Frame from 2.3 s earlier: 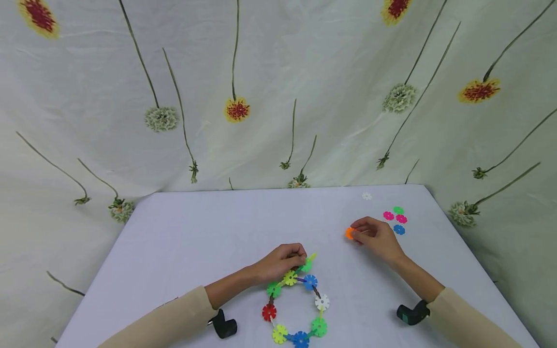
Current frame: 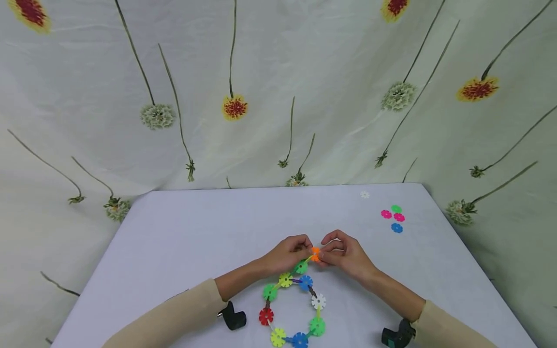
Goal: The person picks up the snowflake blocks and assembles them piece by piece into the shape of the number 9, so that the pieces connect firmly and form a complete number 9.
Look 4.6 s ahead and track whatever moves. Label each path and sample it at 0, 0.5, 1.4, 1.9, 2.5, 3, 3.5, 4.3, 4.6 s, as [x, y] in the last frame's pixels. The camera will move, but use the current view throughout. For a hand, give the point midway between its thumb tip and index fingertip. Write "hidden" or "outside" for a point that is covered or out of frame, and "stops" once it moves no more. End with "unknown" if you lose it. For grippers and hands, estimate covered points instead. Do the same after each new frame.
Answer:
white snowflake block: [365, 195] [365, 195] [365, 195] [367, 194] [369, 192] [350, 218] [325, 243] [318, 250] [318, 250]
right hand: [310, 248] [321, 245] [352, 199] [354, 195] [361, 191] [342, 216] [317, 241] [308, 249] [308, 250]

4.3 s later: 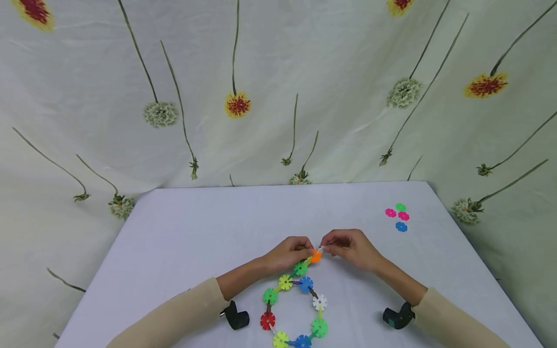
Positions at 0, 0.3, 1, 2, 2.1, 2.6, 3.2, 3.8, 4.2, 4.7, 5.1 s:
blue snowflake block: [401, 227] [401, 227] [401, 227] [402, 223] [400, 222] [389, 223] [348, 235] [329, 241] [329, 241] [326, 246] [321, 247]
right hand: [312, 248] [312, 248] [356, 232] [391, 222] [389, 221] [379, 219] [337, 230] [319, 237] [319, 236] [315, 241] [312, 241]

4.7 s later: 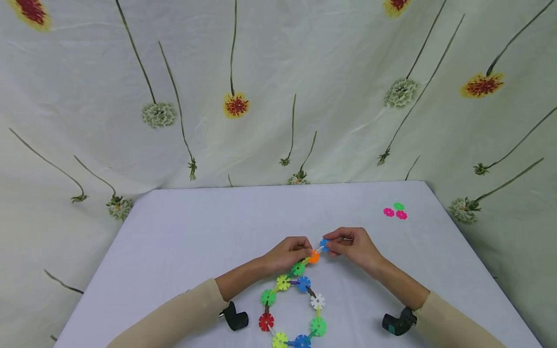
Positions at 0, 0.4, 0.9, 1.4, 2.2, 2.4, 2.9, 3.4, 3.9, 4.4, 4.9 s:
multicolored snowflake block assembly: [303, 285] [300, 290] [295, 291] stops
orange snowflake block: [312, 257] [308, 260] [301, 262] stops
white snowflake block: [319, 249] [314, 252] [308, 254] stops
blue snowflake block: [325, 246] [320, 246] [315, 248] stops
pink snowflake block: [389, 212] [389, 212] [389, 212] [388, 211] [388, 210] [387, 210] [382, 212] [359, 226] [339, 237] [326, 246] [323, 245]
right hand: [314, 241] [311, 240] [317, 243] [370, 217] [378, 209] [376, 208] [371, 212] [349, 226] [329, 237] [317, 246] [315, 246]

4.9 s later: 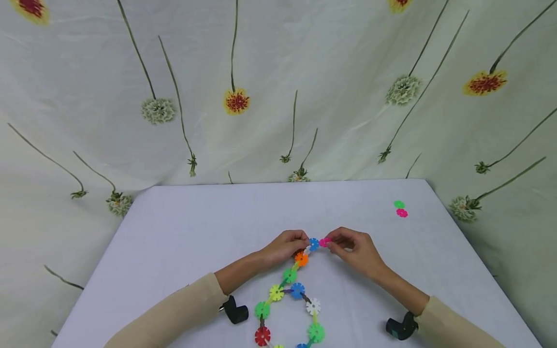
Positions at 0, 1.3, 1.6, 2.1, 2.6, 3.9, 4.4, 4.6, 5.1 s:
pink snowflake block: [402, 213] [402, 213] [402, 213] [402, 213] [405, 211] [368, 229] [347, 243] [341, 246] [332, 248]
right hand: [315, 243] [325, 242] [350, 230] [388, 210] [392, 210] [355, 226] [334, 239] [328, 240] [319, 243]

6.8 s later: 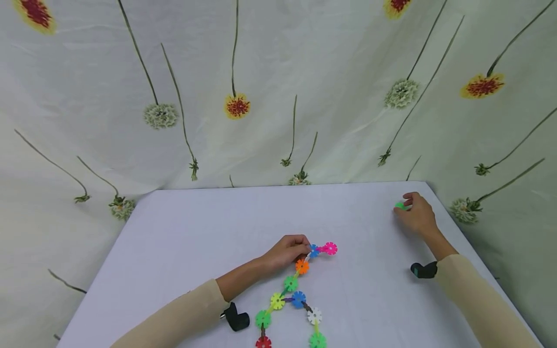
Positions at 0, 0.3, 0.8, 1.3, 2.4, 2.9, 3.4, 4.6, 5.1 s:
green snowflake block: [400, 206] [402, 205] [399, 204] [393, 208] [347, 245] [341, 249] stops
right hand: [388, 203] [390, 205] [390, 204] [384, 205] [338, 245] [331, 249] [331, 250] [328, 249] [308, 249]

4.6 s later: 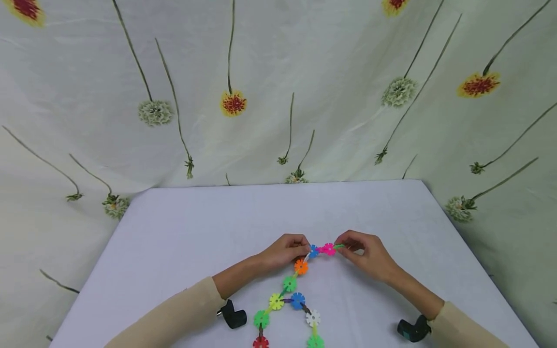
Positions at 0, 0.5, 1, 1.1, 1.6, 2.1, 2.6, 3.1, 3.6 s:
multicolored snowflake block assembly: [297, 302] [298, 301] [305, 296] [307, 296] [304, 281] [308, 278] [309, 268] [326, 232] [322, 222]
orange snowflake block: [301, 267] [303, 266] [311, 260] [312, 260] [322, 257] [333, 268] [335, 262] [352, 239] [344, 234]
white snowflake block: [307, 258] [309, 256] [317, 251] [318, 251] [331, 252] hidden hidden hidden hidden
blue snowflake block: [313, 251] [316, 251] [322, 244] [323, 244] [340, 252] [351, 268] [353, 262] [366, 250] [354, 251]
pink snowflake block: [321, 249] hidden hidden hidden [347, 255] [357, 277] [358, 269] [365, 261] [351, 261]
pink snowflake block: [330, 249] [333, 240] [340, 238] [341, 239] [353, 260] [362, 285] [360, 277] [366, 270] [349, 270]
green snowflake block: [339, 246] [338, 243] [348, 253] [351, 255] [362, 265] [367, 297] [364, 288] [365, 283] [345, 281]
left hand: [298, 251] [301, 250] [275, 281] [273, 288] [275, 269] [282, 258] [284, 244] [263, 230] [275, 237]
right hand: [325, 248] [304, 247] [311, 244] [312, 245] [320, 242] [302, 267] [306, 262] [318, 230] [314, 219]

